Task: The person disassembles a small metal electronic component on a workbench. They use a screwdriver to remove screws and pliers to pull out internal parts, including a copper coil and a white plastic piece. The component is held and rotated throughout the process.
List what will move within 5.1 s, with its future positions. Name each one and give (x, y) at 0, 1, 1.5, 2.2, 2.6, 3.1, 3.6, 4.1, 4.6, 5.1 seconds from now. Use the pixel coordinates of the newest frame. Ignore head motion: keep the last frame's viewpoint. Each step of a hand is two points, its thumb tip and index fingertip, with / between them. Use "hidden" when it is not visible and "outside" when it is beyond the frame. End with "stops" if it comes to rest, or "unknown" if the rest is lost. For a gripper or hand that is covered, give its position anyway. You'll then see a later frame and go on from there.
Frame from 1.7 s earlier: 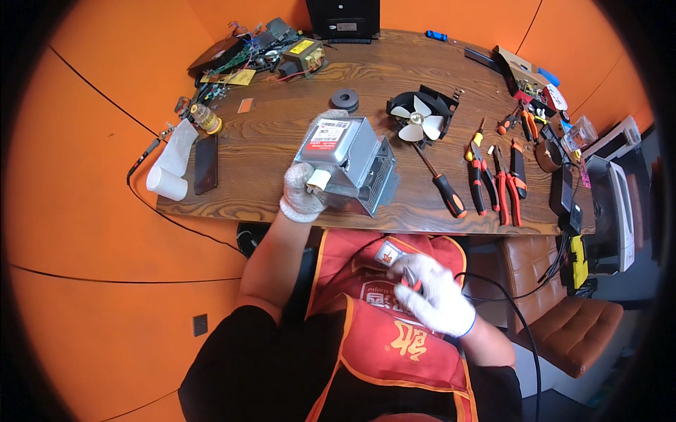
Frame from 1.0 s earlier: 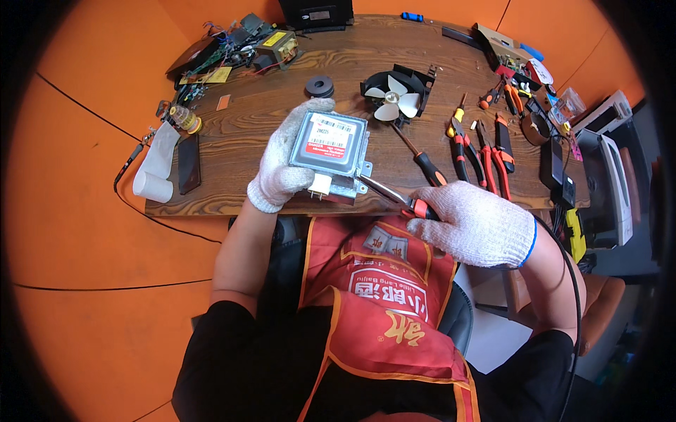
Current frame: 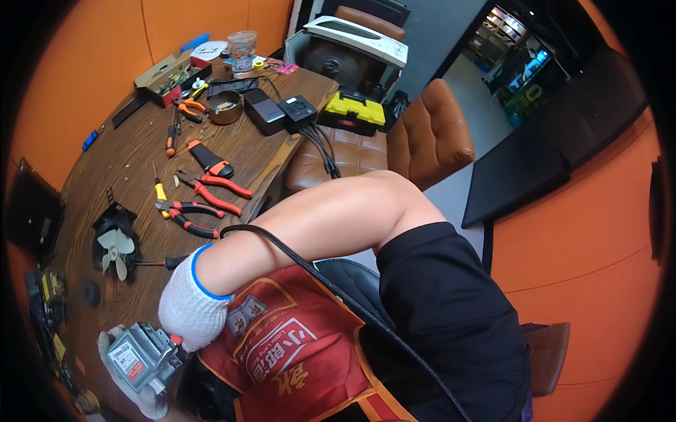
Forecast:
metal magnetron with white connector: (144, 359) (148, 327) (130, 352) (150, 348) (177, 335) (163, 327) (157, 321) (150, 317) (156, 333) (168, 314)
red and black needle-nose pliers: (175, 341) (185, 289) (173, 271) (134, 309) (128, 314) (128, 274) (140, 266) (154, 260) (147, 257) (148, 263)
left hand: (139, 382)/(101, 330) (168, 332)/(125, 316) (134, 377)/(101, 334) (139, 369)/(122, 314) (128, 334)/(134, 298) (181, 339)/(144, 299) (188, 329)/(125, 304) (186, 335)/(112, 306) (203, 347)/(113, 312) (213, 322)/(128, 305)
right hand: (195, 352)/(197, 330) (199, 280)/(199, 268) (183, 280)/(174, 261) (134, 270)/(95, 265) (115, 273)/(94, 277) (121, 251)/(106, 239) (139, 240)/(127, 226) (163, 244)/(160, 232) (160, 223)/(126, 214) (159, 226)/(114, 209)

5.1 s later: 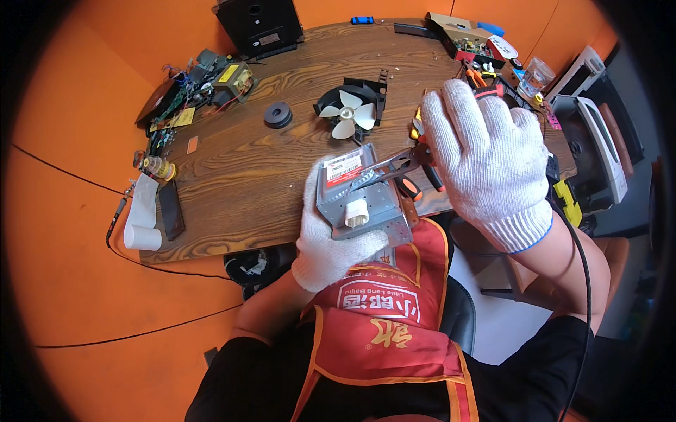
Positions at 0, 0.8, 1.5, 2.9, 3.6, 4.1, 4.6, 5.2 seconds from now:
metal magnetron with white connector: (359, 198) (357, 200) (360, 193) (327, 162) (305, 156) (298, 149) (304, 167) (258, 172)
red and black needle-nose pliers: (414, 157) (404, 154) (421, 168) (395, 151) (391, 150) (386, 136) (375, 130) (390, 159)
left hand: (387, 241)/(328, 157) (383, 237)/(325, 167) (382, 234)/(321, 153) (338, 209)/(303, 117) (322, 230)/(278, 97) (323, 221)/(266, 95) (328, 210)/(275, 128) (237, 197)/(247, 143)
right hand: (448, 146)/(436, 97) (425, 142)/(425, 125) (443, 153)/(447, 136) (436, 163)/(423, 152) (443, 141)/(439, 126) (434, 120)/(434, 101) (401, 126)/(404, 110) (400, 178)/(394, 154)

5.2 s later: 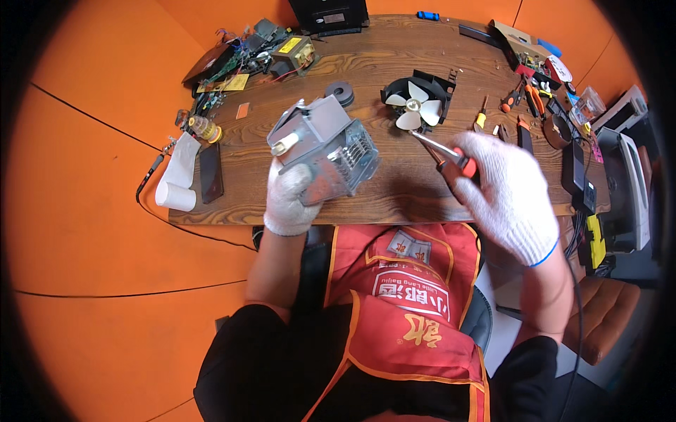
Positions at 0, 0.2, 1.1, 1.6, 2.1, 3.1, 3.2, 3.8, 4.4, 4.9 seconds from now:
metal magnetron with white connector: (323, 148) (322, 155) (341, 170) (341, 175) (349, 176) (358, 178) (355, 183) (354, 190) (362, 199) (363, 199)
red and black needle-nose pliers: (458, 159) (437, 214) (400, 270) (426, 202) (416, 188) (402, 155) stops
black and orange flathead screwdriver: (440, 165) (440, 165) (440, 165) (440, 165) (442, 162) (450, 151) (448, 150) (425, 140) (388, 130) (405, 126)
left hand: (301, 169)/(312, 116) (264, 175)/(307, 129) (331, 206)/(327, 132) (341, 181)/(340, 146) (348, 168)/(361, 156) (352, 218)/(348, 137) (352, 224)/(338, 144) (357, 219)/(340, 155) (366, 230)/(337, 161) (368, 235)/(338, 158)
right hand: (464, 180)/(461, 155) (417, 230)/(418, 224) (390, 289)/(385, 276) (424, 216)/(437, 196) (416, 201)/(431, 185) (460, 192)/(457, 163) (458, 195)/(451, 165) (445, 181)/(445, 167) (440, 172)/(448, 163) (440, 173)/(443, 159)

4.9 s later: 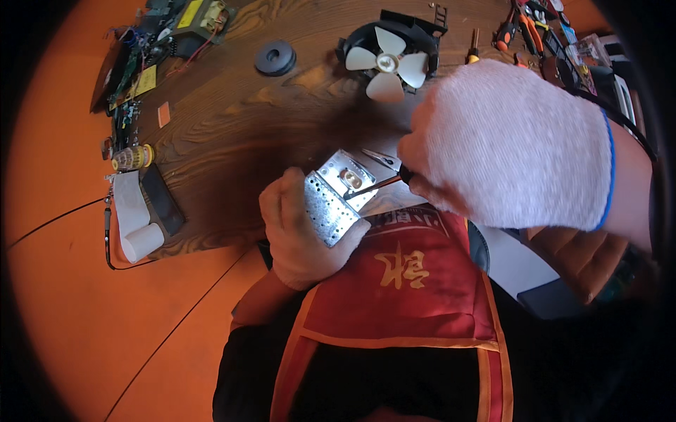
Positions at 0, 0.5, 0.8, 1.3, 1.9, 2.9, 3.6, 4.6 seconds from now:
metal magnetron with white connector: (338, 196) (331, 190) (322, 192) (345, 194) (356, 195) (366, 195) (364, 202) (341, 187)
black and orange flathead screwdriver: (397, 177) (393, 163) (391, 154) (386, 149) (371, 165) (399, 139) (409, 156) (416, 213)
left hand: (352, 223)/(296, 164) (345, 217)/(281, 162) (341, 222)/(275, 165) (354, 228)/(306, 165) (371, 225)/(331, 162) (379, 220)/(337, 150) (376, 230)/(333, 163) (354, 201)/(310, 176)
right hand: (438, 187)/(441, 165) (441, 192)/(435, 161) (436, 179)/(431, 147) (426, 157)/(418, 127) (428, 154)/(437, 128) (434, 155)/(451, 131) (433, 188)/(456, 159) (444, 212)/(440, 178)

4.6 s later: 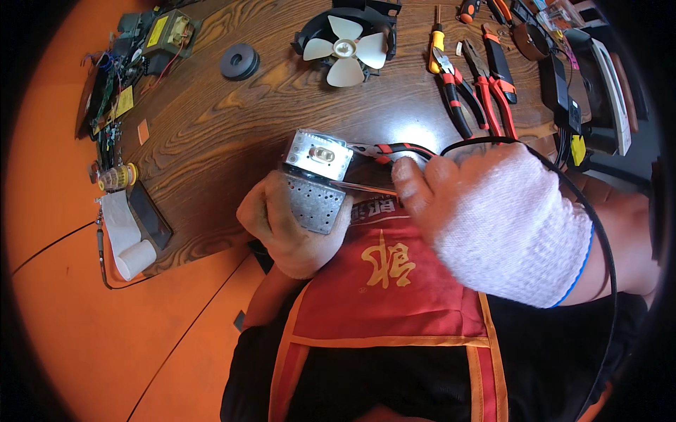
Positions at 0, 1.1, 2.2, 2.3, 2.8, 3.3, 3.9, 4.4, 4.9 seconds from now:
metal magnetron with white connector: (316, 179) (263, 156) (278, 159) (279, 158) (301, 161) (320, 185) (315, 174) (291, 170) (343, 192)
black and orange flathead screwdriver: (387, 191) (405, 155) (389, 164) (387, 163) (394, 170) (399, 199) (442, 135) (420, 177) (366, 130)
left hand: (334, 193)/(280, 171) (234, 175)/(224, 144) (269, 181)/(227, 158) (277, 182)/(230, 157) (317, 179)/(263, 150) (339, 212)/(293, 172) (293, 190)/(274, 152) (231, 178)/(273, 140) (292, 186)/(309, 145)
right hand: (423, 190)/(414, 154) (427, 171)/(413, 131) (433, 181)/(407, 147) (434, 181)/(406, 146) (402, 188)/(424, 171) (406, 212)/(415, 215) (408, 176)/(415, 142) (430, 201)/(419, 172) (364, 207)/(366, 123)

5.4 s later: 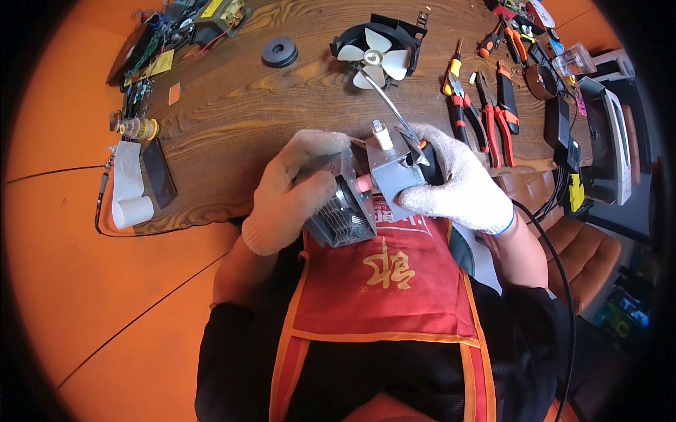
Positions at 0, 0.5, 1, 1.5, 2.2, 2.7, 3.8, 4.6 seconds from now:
metal magnetron with white connector: (364, 188) (373, 194) (370, 206) (359, 216) (385, 195) (386, 220) (323, 183) (366, 218)
black and orange flathead screwdriver: (418, 142) (425, 145) (430, 159) (453, 178) (456, 139) (442, 171) (480, 64) (485, 92)
left hand: (325, 181)/(342, 142) (346, 178)/(358, 150) (341, 201)/(354, 162) (327, 231)/(339, 176) (331, 211)/(339, 166) (367, 240)/(370, 209) (337, 181)/(332, 195) (353, 228)/(348, 218)
right hand: (399, 204)/(389, 135) (416, 204)/(408, 145) (418, 223)/(408, 162) (426, 242)/(428, 170) (418, 211)/(443, 121) (410, 244)/(431, 139) (479, 70)/(483, 58) (374, 241)/(367, 178)

